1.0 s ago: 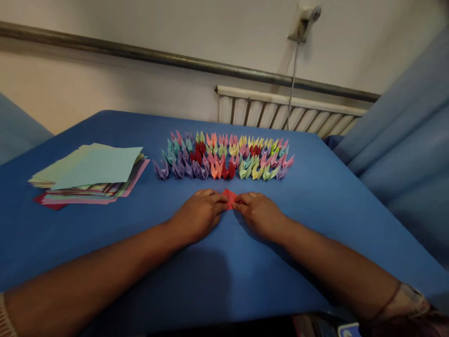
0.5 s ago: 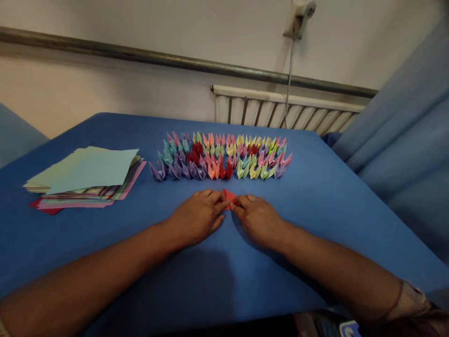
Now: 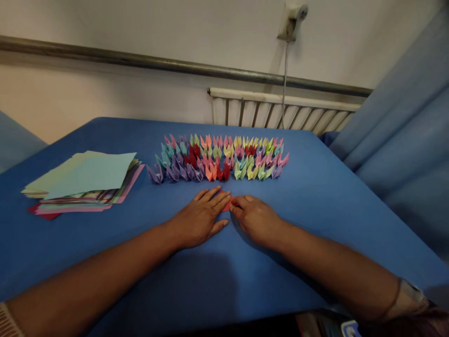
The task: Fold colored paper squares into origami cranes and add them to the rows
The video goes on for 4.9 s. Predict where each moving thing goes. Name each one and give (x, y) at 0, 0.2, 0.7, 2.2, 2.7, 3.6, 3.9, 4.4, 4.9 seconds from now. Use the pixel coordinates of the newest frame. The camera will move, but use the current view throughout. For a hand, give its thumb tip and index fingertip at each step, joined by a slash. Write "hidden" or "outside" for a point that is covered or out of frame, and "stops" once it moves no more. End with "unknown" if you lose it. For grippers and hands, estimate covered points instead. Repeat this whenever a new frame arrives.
red folded origami paper: (227, 204) (226, 203) (225, 210) (224, 204) (227, 210) (229, 199) (224, 190) (226, 192) (227, 193)
left hand: (228, 223)/(234, 200) (226, 211)/(229, 194) (224, 209)/(222, 202) (227, 204)/(222, 200) (227, 202)/(226, 213) (225, 207)/(227, 191) (222, 199)/(221, 183) (223, 200)/(223, 185) (224, 202)/(223, 186)
right hand: (236, 216)/(229, 209) (235, 214)/(232, 213) (231, 208)/(232, 202) (230, 205)/(233, 205) (232, 205)/(236, 207) (239, 190)/(238, 204) (234, 199)/(234, 199) (233, 198)/(235, 200) (233, 202)/(234, 202)

